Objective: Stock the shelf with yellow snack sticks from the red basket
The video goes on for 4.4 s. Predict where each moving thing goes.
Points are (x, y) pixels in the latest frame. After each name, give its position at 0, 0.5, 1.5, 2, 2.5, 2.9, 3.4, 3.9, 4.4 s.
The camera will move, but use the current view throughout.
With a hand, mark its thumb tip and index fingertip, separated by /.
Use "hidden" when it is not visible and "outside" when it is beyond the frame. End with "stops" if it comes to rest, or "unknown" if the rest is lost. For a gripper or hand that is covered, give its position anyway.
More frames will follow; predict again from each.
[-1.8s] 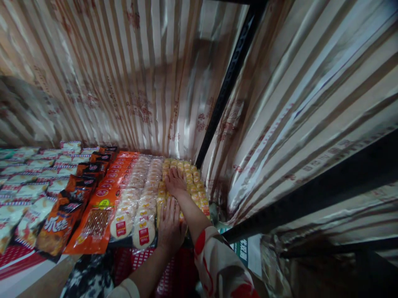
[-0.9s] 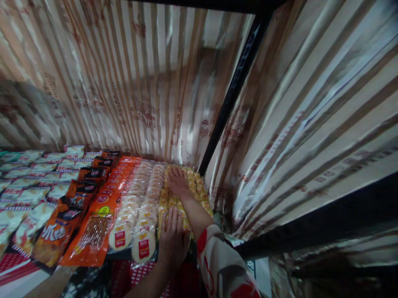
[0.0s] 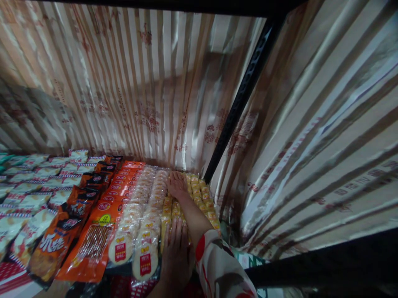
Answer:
left hand: (188, 245)/(186, 227) (189, 244)/(187, 228) (191, 248)/(185, 227) (186, 255)/(185, 233) (180, 286)/(181, 260) (188, 272)/(189, 248) (189, 255)/(191, 233) stops
right hand: (168, 179)/(170, 174) (173, 179)/(177, 174) (193, 195)/(196, 187) (199, 269)/(202, 244) (192, 282)/(192, 253) (203, 268)/(203, 243) (195, 233)/(195, 216) (183, 220)/(184, 208) (162, 210)/(164, 200)

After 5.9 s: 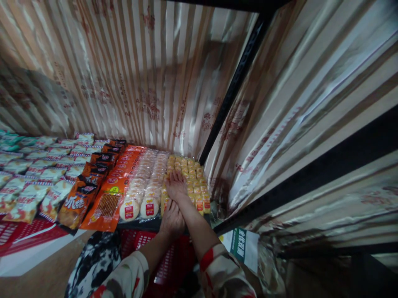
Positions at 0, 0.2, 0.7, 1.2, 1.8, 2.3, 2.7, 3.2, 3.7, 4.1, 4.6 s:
left hand: (186, 213)/(187, 201) (186, 213)/(188, 200) (188, 214)/(189, 201) (187, 213)/(187, 199) (186, 214)/(187, 201) (185, 213)/(186, 198) (182, 228)/(184, 212) (177, 239)/(181, 224) (177, 244)/(181, 229) (170, 257)/(175, 242) (168, 234)/(171, 218)
right hand: (167, 179)/(171, 171) (171, 178)/(176, 170) (176, 180)/(181, 173) (183, 181)/(189, 175) (176, 182)/(180, 175) (190, 224)/(192, 209) (188, 251)/(189, 233) (181, 237)/(184, 221) (183, 245)/(184, 229) (174, 260)/(173, 242) (176, 253)/(175, 236)

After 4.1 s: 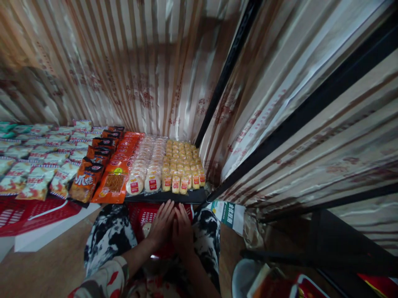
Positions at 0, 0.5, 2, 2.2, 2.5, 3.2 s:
left hand: (173, 220)/(177, 209) (171, 203)/(172, 191) (172, 190)/(173, 178) (174, 190)/(175, 181) (174, 191)/(176, 183) (171, 191)/(175, 183)
right hand: (176, 220)/(175, 208) (178, 215)/(177, 204) (165, 171)/(165, 162) (162, 168)/(163, 161) (162, 168)/(163, 161) (159, 166)/(163, 159)

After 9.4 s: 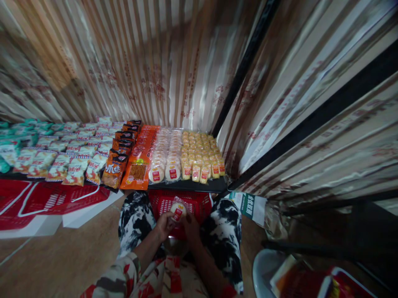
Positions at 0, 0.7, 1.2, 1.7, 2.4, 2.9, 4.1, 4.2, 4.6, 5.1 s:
round white rice cracker packet with red label: (178, 212) (178, 197) (173, 185) (173, 179) (173, 175) (173, 173) (174, 170) stops
left hand: (174, 215)/(176, 212) (175, 202)/(174, 199) (172, 193)/(166, 182) (172, 189)/(172, 179) (171, 189)/(174, 178) (172, 190)/(175, 178) (173, 185)/(175, 173) stops
right hand: (183, 214)/(183, 211) (184, 199)/(182, 195) (179, 186)/(177, 180) (179, 178)/(179, 173) (179, 178)/(181, 171) (184, 180)/(182, 171) (185, 181)/(182, 172) (185, 181)/(182, 172) (186, 182)/(182, 173) (177, 181)/(173, 170)

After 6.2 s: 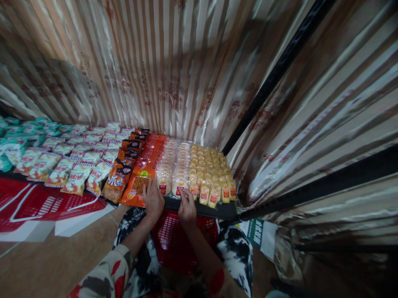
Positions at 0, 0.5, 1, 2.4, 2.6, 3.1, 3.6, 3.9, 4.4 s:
left hand: (159, 190)/(157, 179) (161, 186)/(154, 176) (166, 174)/(165, 164) (169, 175)/(168, 167) (169, 175)/(167, 167) (170, 174)/(167, 165) (168, 169)/(169, 162) (169, 169)/(170, 164) (171, 161)/(170, 156)
right hand: (184, 201)/(180, 189) (184, 201)/(180, 189) (185, 201)/(180, 189) (172, 174)/(173, 164) stops

